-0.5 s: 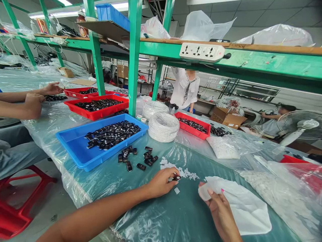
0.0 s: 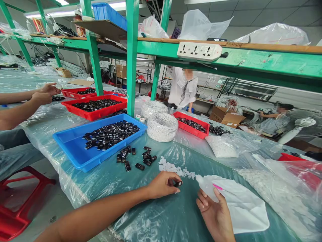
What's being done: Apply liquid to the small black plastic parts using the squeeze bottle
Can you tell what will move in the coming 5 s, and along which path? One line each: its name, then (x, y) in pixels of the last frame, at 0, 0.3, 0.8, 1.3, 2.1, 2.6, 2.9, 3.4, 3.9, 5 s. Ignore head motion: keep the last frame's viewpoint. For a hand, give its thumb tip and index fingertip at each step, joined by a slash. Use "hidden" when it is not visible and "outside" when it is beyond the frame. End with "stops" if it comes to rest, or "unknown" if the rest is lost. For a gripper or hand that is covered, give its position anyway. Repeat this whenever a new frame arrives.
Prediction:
translucent squeeze bottle: (207, 188) (200, 190) (199, 193) (199, 194) (200, 195) (199, 193) (198, 192) (198, 194) (201, 194) (199, 196)
right hand: (213, 187)/(210, 190) (207, 187)/(205, 194) (201, 190)/(199, 187) (200, 191)/(199, 188) (199, 194)/(200, 189) (201, 191)/(199, 186) (202, 191)/(198, 186) (199, 192)/(198, 188) (205, 192)/(202, 187) (199, 195)/(200, 190)

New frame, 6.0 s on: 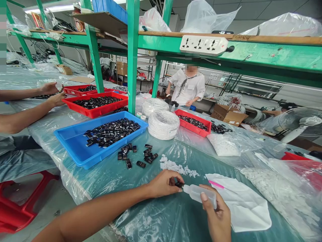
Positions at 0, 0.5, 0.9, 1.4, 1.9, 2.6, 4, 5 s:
translucent squeeze bottle: (201, 194) (207, 190) (207, 191) (208, 191) (211, 191) (212, 190) (214, 188) (203, 191)
right hand: (203, 191)/(202, 188) (219, 188)/(209, 184) (219, 189)/(209, 184) (219, 188)/(209, 184) (222, 188)/(211, 185) (222, 187)/(214, 191) (224, 187)/(215, 189) (206, 188)/(202, 185)

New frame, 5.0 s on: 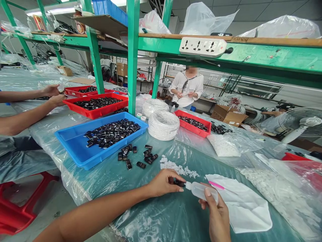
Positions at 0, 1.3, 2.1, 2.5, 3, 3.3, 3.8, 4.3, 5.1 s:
small black plastic part: (180, 183) (179, 184) (181, 184) (182, 183) (182, 207) (182, 208) (182, 209) (182, 201) (182, 199)
translucent squeeze bottle: (203, 192) (201, 195) (213, 182) (204, 187) stops
pink-handled needle tool: (222, 188) (222, 188) (222, 188) (222, 188) (221, 186) (221, 188) (224, 184) (215, 202) (198, 205)
left hand: (185, 193)/(187, 183) (185, 193)/(188, 185) (185, 191)/(189, 185) (187, 193)/(189, 192) (184, 215)/(192, 212) (182, 217)/(191, 215) (182, 217)/(192, 214) (183, 209)/(191, 203) (183, 207)/(190, 201)
right hand: (206, 189)/(202, 185) (202, 191)/(201, 188) (214, 187)/(211, 180) (199, 190)/(203, 182) (222, 192)/(218, 183) (224, 192)/(221, 186) (229, 189)/(225, 184) (215, 206)/(215, 199) (199, 211)/(196, 202)

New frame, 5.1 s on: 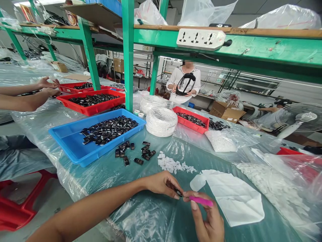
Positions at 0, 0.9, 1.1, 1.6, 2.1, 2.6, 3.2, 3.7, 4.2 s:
small black plastic part: (179, 193) (178, 188) (178, 188) (180, 189) (179, 215) (181, 206) (176, 170) (181, 183) (181, 184)
pink-handled needle tool: (194, 198) (186, 211) (190, 209) (226, 181) (226, 193) stops
small white square piece: (175, 182) (175, 182) (175, 182) (175, 182) (175, 182) (178, 182) (181, 182) (185, 185) (185, 182)
left hand: (179, 201)/(187, 195) (180, 195)/(186, 189) (180, 195)/(187, 190) (181, 199)/(187, 193) (177, 224)/(188, 220) (180, 215)/(189, 210) (180, 175)/(183, 174) (184, 190)/(188, 188) (184, 191)/(186, 192)
right hand: (194, 204)/(192, 196) (191, 217)/(181, 208) (193, 214)/(187, 207) (227, 186)/(227, 180) (187, 193)/(180, 188) (180, 187)/(175, 186) (184, 184)/(182, 183) (189, 183)/(186, 182) (187, 186)/(185, 183)

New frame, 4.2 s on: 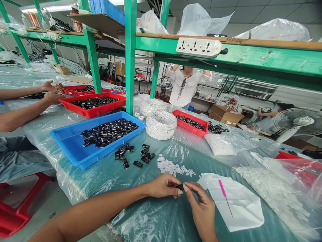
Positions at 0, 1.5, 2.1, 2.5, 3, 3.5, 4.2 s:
small black plastic part: (180, 187) (177, 177) (177, 178) (178, 182) (180, 187) stops
left hand: (184, 194)/(186, 196) (181, 181)/(184, 184) (181, 183)/(184, 185) (182, 188)/(186, 188) (184, 195)/(185, 195) (183, 195)/(186, 194) (183, 192)/(186, 195)
right hand: (187, 189)/(185, 186) (188, 183)/(186, 178) (195, 185)/(191, 180) (193, 185)/(190, 181) (188, 188)/(185, 181) (186, 188)/(185, 180) (186, 191)/(185, 183)

